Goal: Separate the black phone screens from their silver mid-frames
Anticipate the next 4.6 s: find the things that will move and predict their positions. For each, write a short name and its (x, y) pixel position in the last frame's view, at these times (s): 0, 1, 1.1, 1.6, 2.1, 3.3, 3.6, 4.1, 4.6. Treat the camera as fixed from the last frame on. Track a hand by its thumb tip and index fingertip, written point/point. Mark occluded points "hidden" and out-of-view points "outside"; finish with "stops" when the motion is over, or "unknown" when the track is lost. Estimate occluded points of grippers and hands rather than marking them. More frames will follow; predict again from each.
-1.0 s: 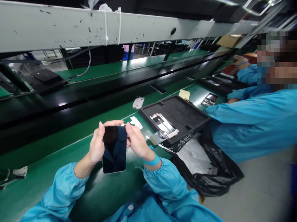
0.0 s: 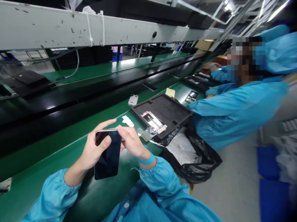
black phone with silver rim: (108, 154) (87, 143) (88, 142) (85, 139) (85, 136) (129, 92) stops
silver mid-frame: (133, 100) (133, 100) (133, 100) (133, 100) (133, 100) (133, 100) (133, 100) (165, 78) (139, 72)
left hand: (112, 136)/(116, 120) (76, 117)/(80, 111) (75, 115)/(80, 111) (64, 113)/(73, 109) (47, 111)/(79, 107) (118, 87)/(114, 87) (140, 90)/(135, 87) (149, 94)/(146, 90) (132, 79)/(129, 78)
right hand: (117, 125)/(108, 139) (105, 164)/(113, 176) (103, 165)/(112, 178) (91, 168)/(99, 184) (109, 148)/(110, 165) (149, 127)/(153, 118) (151, 128)/(153, 119) (154, 127)/(155, 121) (156, 129)/(156, 123)

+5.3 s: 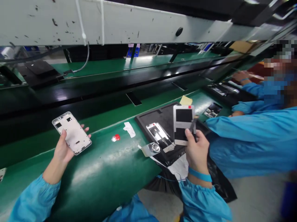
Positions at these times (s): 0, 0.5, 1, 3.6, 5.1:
silver mid-frame: (72, 133) (93, 152) (109, 149) hidden (97, 142)
black phone screen: (184, 125) (118, 133) (108, 127) (109, 129) hidden
left hand: (69, 127)/(75, 122) (82, 160)/(106, 134) (114, 163)/(112, 128) unknown
right hand: (182, 129)/(183, 133) (129, 139)/(126, 142) (130, 142)/(114, 120) (117, 137)/(108, 144) unknown

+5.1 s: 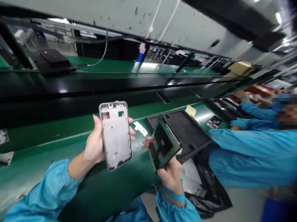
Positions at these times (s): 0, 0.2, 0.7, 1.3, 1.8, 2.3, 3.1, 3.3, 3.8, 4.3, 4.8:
silver mid-frame: (116, 135) (112, 130) (106, 124) (122, 134) (125, 141) (120, 135) (128, 160) (129, 160) (128, 154) (116, 142) (116, 141)
black phone screen: hidden (139, 141) (126, 143) (127, 138) (131, 138) (124, 133) (129, 160) (130, 161) (129, 155) (116, 142) (116, 141)
left hand: (95, 109)/(132, 123) (95, 104)/(121, 109) (93, 108)/(103, 90) (129, 128)/(123, 106) (135, 134)/(128, 112) (134, 127)/(126, 111) (133, 130)/(138, 130) (136, 136)/(136, 135) (131, 121)/(131, 123) (95, 106)/(117, 107) (91, 107)/(115, 109)

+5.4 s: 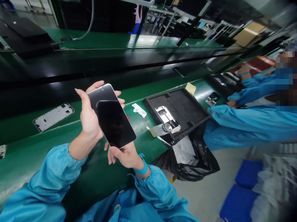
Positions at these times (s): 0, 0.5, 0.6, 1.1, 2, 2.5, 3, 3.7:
silver mid-frame: (112, 117) (114, 129) (121, 138) (122, 132) (96, 110) (105, 109) (124, 128) (124, 129)
black phone screen: (112, 117) (115, 129) (123, 138) (124, 132) (97, 110) (106, 109) (125, 127) (125, 129)
left hand: (75, 85)/(103, 81) (107, 84)/(124, 94) (130, 99)/(135, 108) (131, 100)/(133, 110) (61, 71)/(93, 76) (77, 83)/(92, 81) (101, 101)/(115, 84) (102, 102)/(120, 93)
right hand: (110, 149)/(111, 163) (126, 142)/(121, 145) (142, 138)/(124, 123) (144, 116)/(126, 125) (105, 128)/(109, 138) (109, 133)/(103, 141) (130, 158)/(114, 169) (122, 159)/(106, 164)

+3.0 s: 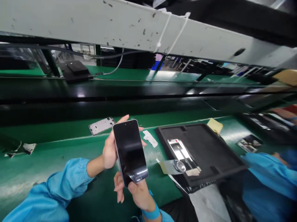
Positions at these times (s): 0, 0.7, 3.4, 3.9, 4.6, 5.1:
black phone screen: (130, 153) (130, 154) (179, 110) stops
silver mid-frame: (102, 126) (102, 126) (102, 126) (102, 126) (102, 126) (157, 119)
left hand: (116, 127)/(129, 114) (116, 129)/(131, 123) unknown
right hand: (131, 186)/(113, 194) (124, 185)/(107, 186) (194, 155)/(191, 157) (191, 155)/(191, 157) (190, 154)/(189, 157) (190, 152)/(187, 155)

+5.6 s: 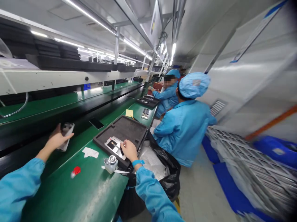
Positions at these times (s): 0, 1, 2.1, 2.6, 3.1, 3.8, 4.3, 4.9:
silver mid-frame: (66, 136) (47, 187) (37, 202) outside outside outside (37, 219) outside
black phone screen: (116, 147) (116, 147) (119, 147) (121, 139) (51, 176) (50, 183) (55, 185) (29, 167)
left hand: (74, 134)/(65, 127) (58, 180)/(60, 175) (58, 176)/(71, 178) (26, 211)/(68, 186) unknown
right hand: (122, 144)/(123, 147) (123, 145)/(125, 149) (119, 145)/(127, 148) (118, 138)/(129, 140) (68, 177)/(67, 170) (74, 169)/(57, 173) (56, 177)/(62, 176) (71, 167)/(80, 172)

